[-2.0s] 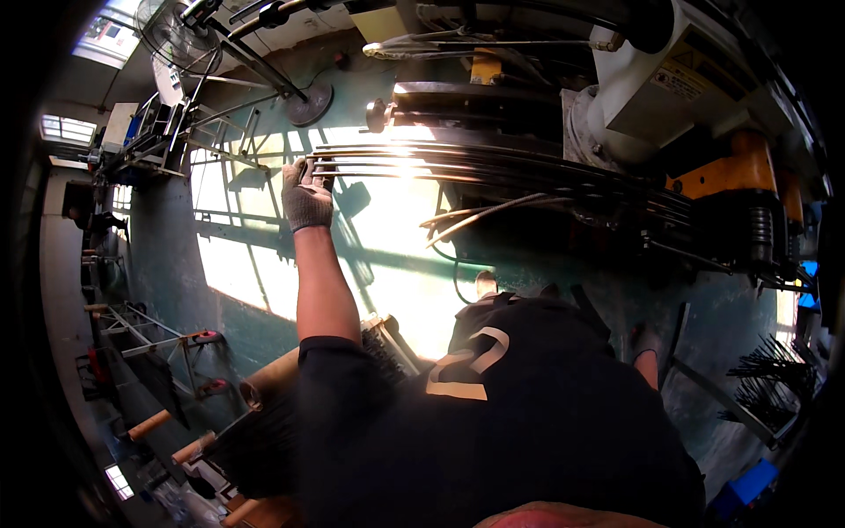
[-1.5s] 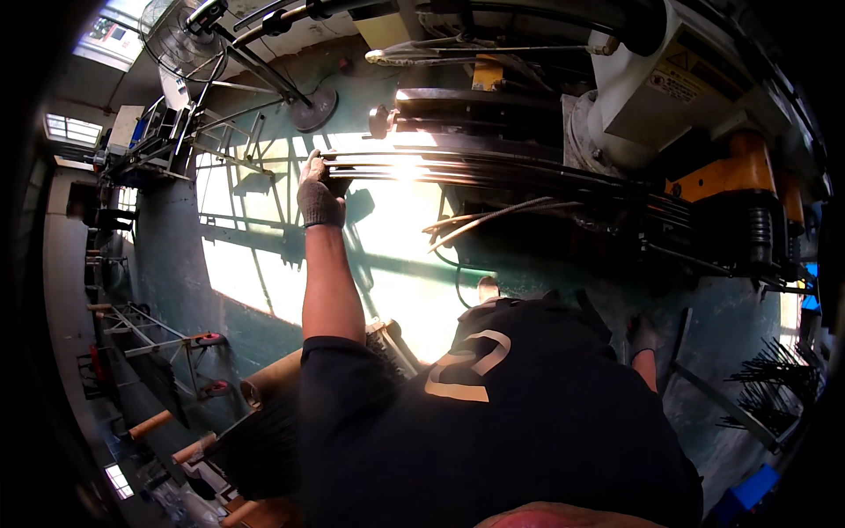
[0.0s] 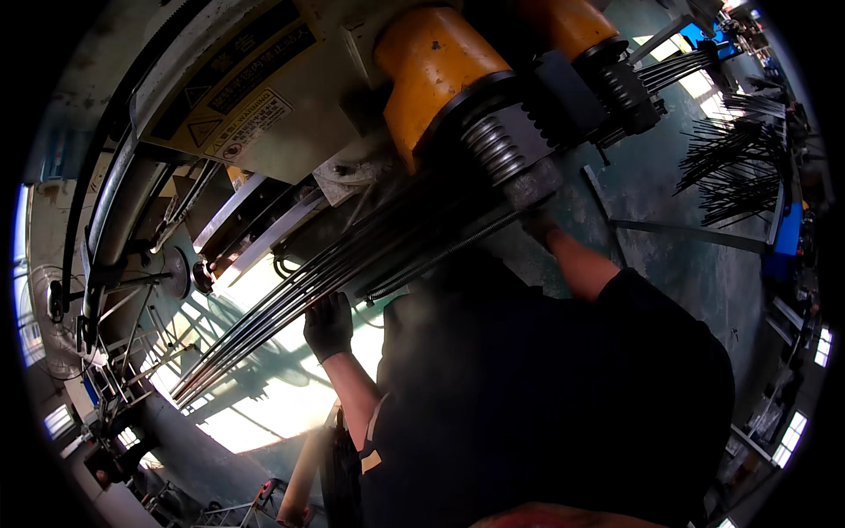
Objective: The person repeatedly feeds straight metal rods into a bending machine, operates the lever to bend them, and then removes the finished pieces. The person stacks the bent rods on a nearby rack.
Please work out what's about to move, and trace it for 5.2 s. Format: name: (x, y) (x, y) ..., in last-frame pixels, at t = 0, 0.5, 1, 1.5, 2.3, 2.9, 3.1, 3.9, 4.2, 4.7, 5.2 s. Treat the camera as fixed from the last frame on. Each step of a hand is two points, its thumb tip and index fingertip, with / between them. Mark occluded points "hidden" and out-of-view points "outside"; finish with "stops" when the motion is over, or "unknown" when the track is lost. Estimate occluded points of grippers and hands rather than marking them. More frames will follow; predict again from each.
bundle of dark metal rods: (469, 187) (492, 130) (521, 125) (526, 114) (553, 115) (533, 137) (529, 134) (535, 134) (528, 139) (535, 143) (521, 144)
left hand: (325, 303)/(322, 293) (338, 292)/(339, 284) (281, 306)/(281, 285) (185, 340)/(187, 305) unknown
right hand: (517, 222)/(521, 212) (531, 229)/(530, 232) (593, 127)/(578, 113) (583, 102)/(564, 99) (551, 94)/(552, 95) (548, 107)/(551, 84) (559, 87)/(552, 87) (569, 87)/(560, 84) (553, 94)/(549, 91) (557, 101)/(546, 95) (528, 110)/(514, 99)

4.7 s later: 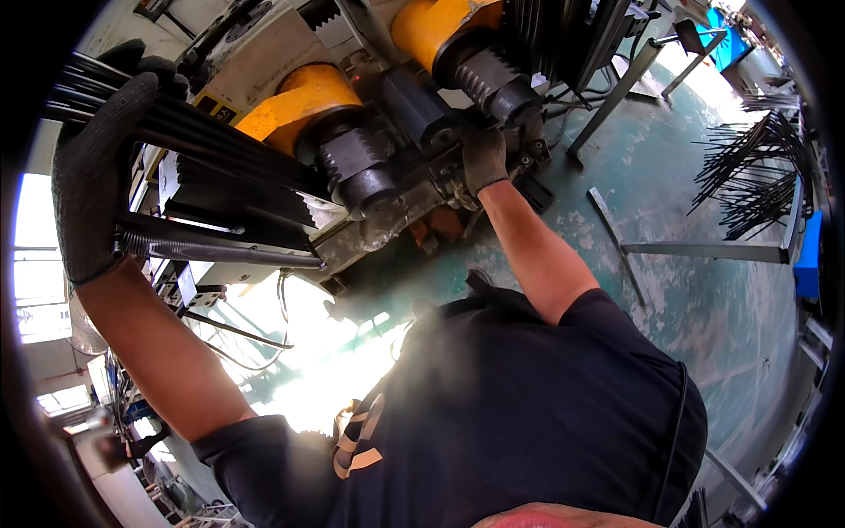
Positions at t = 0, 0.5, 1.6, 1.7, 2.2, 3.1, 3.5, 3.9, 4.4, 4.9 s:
bundle of dark metal rods: (429, 164) (422, 165) (719, 281) (763, 298) (792, 228) (799, 179) stops
left hand: (138, 88)/(141, 60) (135, 97)/(141, 71) (379, 347)/(385, 320) (523, 311)/(528, 293) (685, 253)/(680, 246) (667, 239)/(656, 234) (655, 266)/(644, 259) (579, 318)/(568, 310) (668, 197)/(664, 190) (668, 45)/(663, 33)
right hand: (458, 117)/(451, 114) (449, 132)/(437, 124) (709, 254)/(704, 255) (764, 275)/(760, 274) (792, 233)/(794, 233) unknown

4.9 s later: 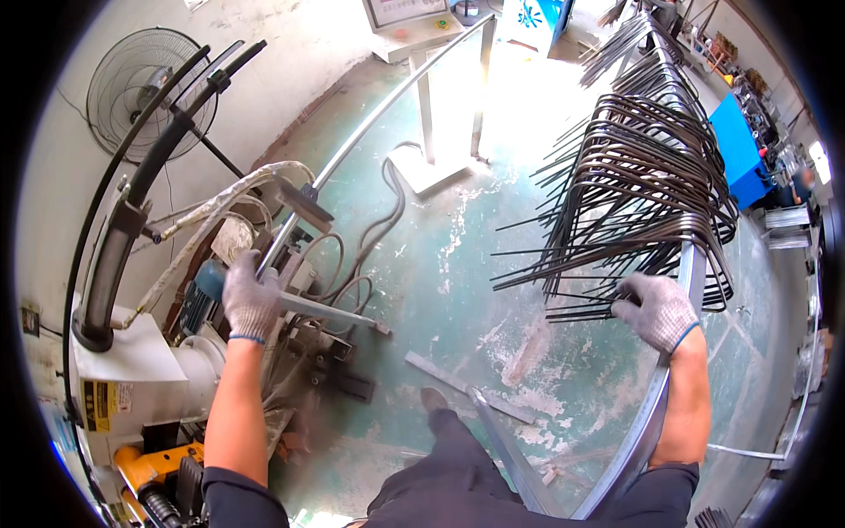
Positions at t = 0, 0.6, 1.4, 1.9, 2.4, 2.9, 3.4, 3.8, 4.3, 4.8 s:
left hand: (270, 275)/(257, 259) (286, 296)/(273, 268) outside outside outside outside outside outside outside outside
right hand: (624, 296)/(626, 276) (613, 306)/(619, 293) (319, 482)/(307, 464) outside outside outside outside outside outside outside

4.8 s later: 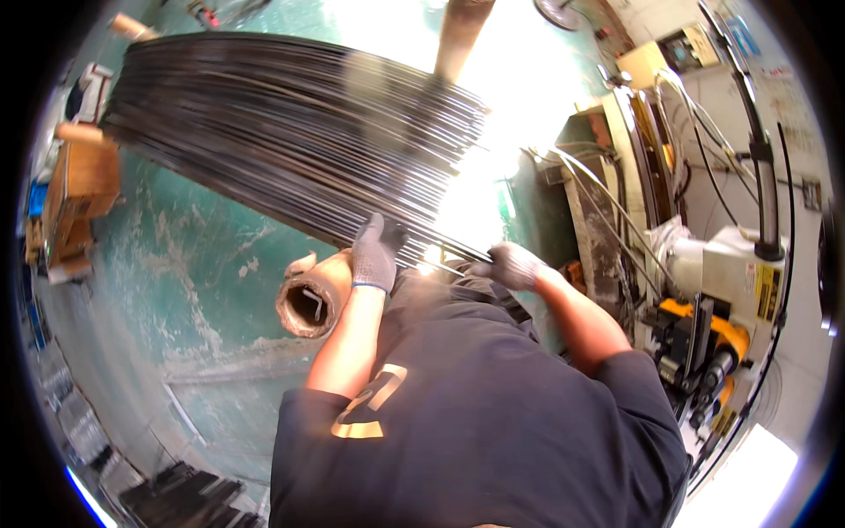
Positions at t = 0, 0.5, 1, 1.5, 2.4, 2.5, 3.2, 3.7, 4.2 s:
bundle of dark metal rods: (317, 205) (421, 263) (617, 338) (681, 348) (699, 377) (698, 379) (696, 374) (665, 355) (689, 348)
left hand: (378, 216)/(386, 215) (416, 239)/(415, 239) (643, 257)/(646, 253) (728, 198)/(732, 198) (698, 230)/(697, 236) (700, 241)/(697, 246) (703, 223)/(703, 230) (705, 216)/(706, 223) (707, 245)/(707, 253)
right hand: (476, 271)/(492, 266) (570, 341)/(579, 346) (625, 387)/(626, 381) (654, 412)/(652, 406) (687, 393)/(684, 386) (686, 391)/(682, 383) (687, 398)/(686, 391) (642, 399)/(637, 392) (636, 381)/(632, 377)

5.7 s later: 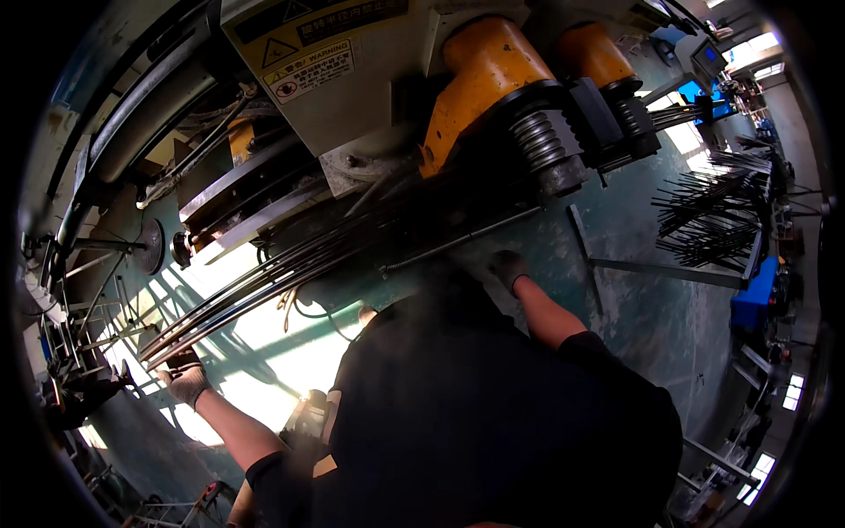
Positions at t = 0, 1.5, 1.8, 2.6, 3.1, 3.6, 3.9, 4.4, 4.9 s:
bundle of dark metal rods: (502, 178) (560, 149) (586, 149) (615, 168) (598, 164) (594, 156) stops
left hand: (159, 371)/(162, 348) (244, 290)/(250, 264) (161, 301)/(167, 251) unknown
right hand: (493, 265)/(496, 265) (604, 151)/(592, 142) (593, 135)/(582, 129) (594, 118)/(583, 109) (567, 119)/(563, 113) (574, 116)/(570, 121) (570, 121)/(565, 127) (563, 120)/(564, 123) (560, 125)/(548, 124)

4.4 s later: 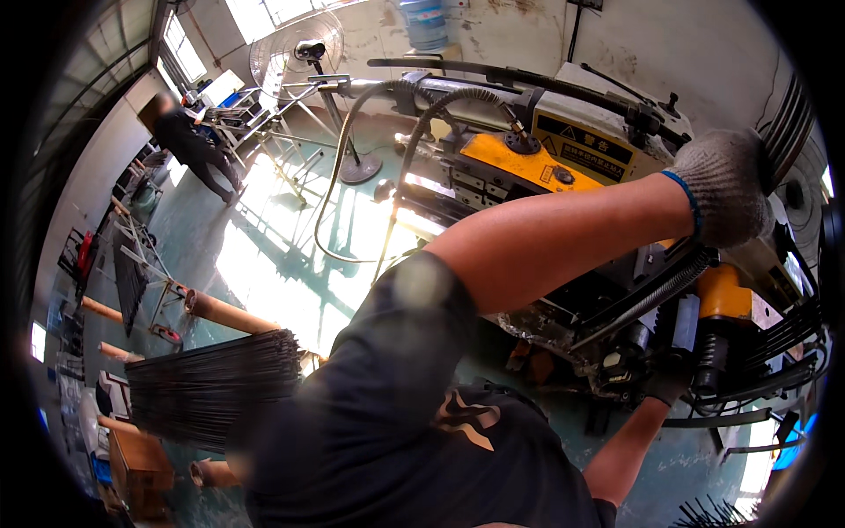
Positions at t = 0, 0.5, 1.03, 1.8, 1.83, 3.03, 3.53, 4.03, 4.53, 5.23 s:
bundle of dark metal rods: (664, 366) (660, 368) (673, 358) (644, 358) (651, 359) hidden hidden hidden hidden hidden
left hand: (752, 205)/(740, 203) (743, 168)/(734, 159) (714, 136)/(719, 134) (717, 151)/(708, 132) (725, 153)/(716, 133) outside/(630, 523) (475, 514)/(475, 503) (309, 500)/(310, 494) (277, 497)/(279, 494) (265, 464)/(269, 461)
right hand: (673, 353)/(672, 355) (668, 356)/(662, 350) (661, 355)/(663, 338) (641, 323)/(643, 318) (647, 324)/(649, 320) unknown

